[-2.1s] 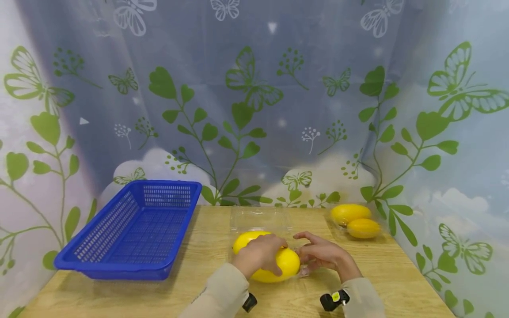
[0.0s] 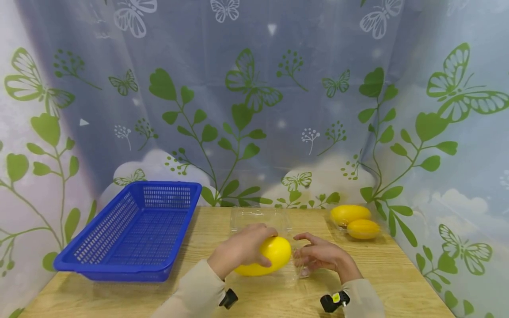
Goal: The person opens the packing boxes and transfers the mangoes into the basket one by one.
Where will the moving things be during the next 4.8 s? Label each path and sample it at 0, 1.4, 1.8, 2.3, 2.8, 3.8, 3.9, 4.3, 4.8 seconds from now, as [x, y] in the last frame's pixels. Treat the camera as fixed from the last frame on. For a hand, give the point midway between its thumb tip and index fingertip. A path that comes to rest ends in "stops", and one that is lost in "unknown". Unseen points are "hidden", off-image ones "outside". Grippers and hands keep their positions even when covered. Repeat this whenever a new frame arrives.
yellow mango: [262, 257] [224, 245] [214, 244] [203, 242] [196, 236] [176, 223] [175, 223] [168, 220] [161, 218]
left hand: [274, 247] [240, 237] [232, 234] [221, 232] [216, 225] [198, 210] [196, 210] [190, 207] [183, 204]

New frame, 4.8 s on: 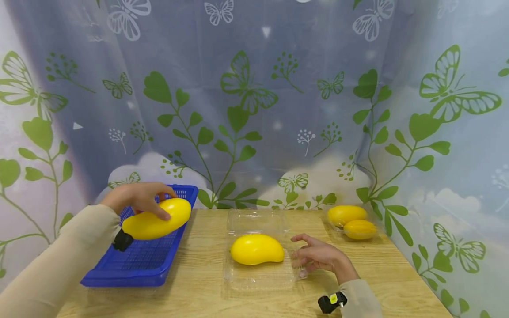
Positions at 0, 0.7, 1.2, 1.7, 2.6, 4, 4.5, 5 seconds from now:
yellow mango: [157, 222] [151, 220] [147, 219] [144, 221] [145, 227] [143, 229] [144, 228] [141, 224]
left hand: [179, 207] [172, 204] [167, 205] [161, 206] [161, 213] [157, 218] [157, 216] [153, 212]

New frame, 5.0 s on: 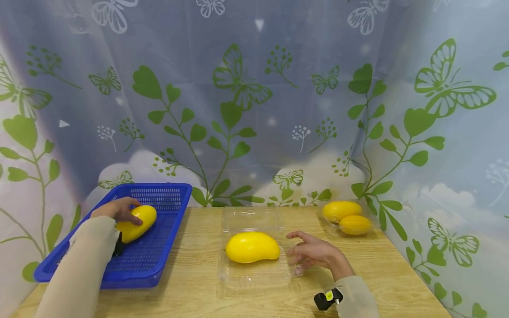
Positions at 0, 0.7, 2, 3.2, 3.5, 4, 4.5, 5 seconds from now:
left hand: [145, 212] [147, 211] [148, 209] [149, 208] [154, 206] [171, 201] [184, 200] [197, 202]

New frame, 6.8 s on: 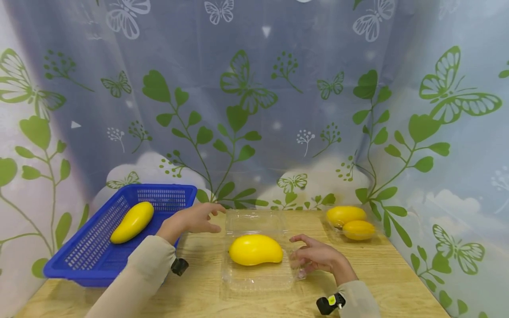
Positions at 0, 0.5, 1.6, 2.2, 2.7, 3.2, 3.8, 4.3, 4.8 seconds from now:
left hand: [226, 219] [237, 224] [254, 233] [257, 236] [257, 237] [259, 242] [262, 245] [265, 244] [265, 241]

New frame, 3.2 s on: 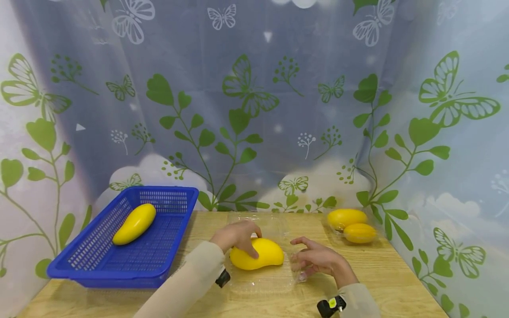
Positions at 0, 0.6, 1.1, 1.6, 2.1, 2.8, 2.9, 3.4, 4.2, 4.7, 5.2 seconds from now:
yellow mango: [256, 254] [257, 255] [259, 255] [259, 253] [254, 251] [243, 246] [242, 245] [235, 242] [221, 239] [212, 235] [205, 232]
left hand: [260, 243] [263, 247] [266, 246] [266, 243] [261, 242] [251, 236] [249, 235] [242, 231] [230, 228] [222, 226] [214, 223]

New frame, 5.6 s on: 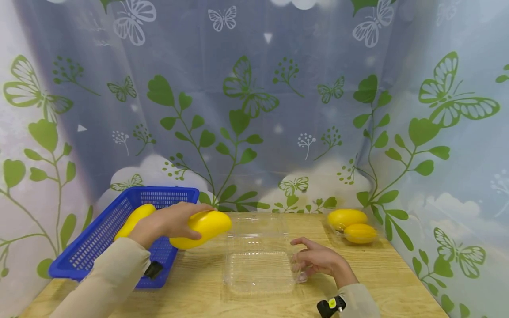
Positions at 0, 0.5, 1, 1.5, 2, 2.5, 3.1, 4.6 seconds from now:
yellow mango: [200, 230] [194, 226] [187, 225] [179, 225] [170, 225] [162, 225] [155, 222] [157, 216]
left hand: [211, 221] [205, 217] [200, 216] [193, 216] [184, 217] [176, 217] [170, 214] [171, 208]

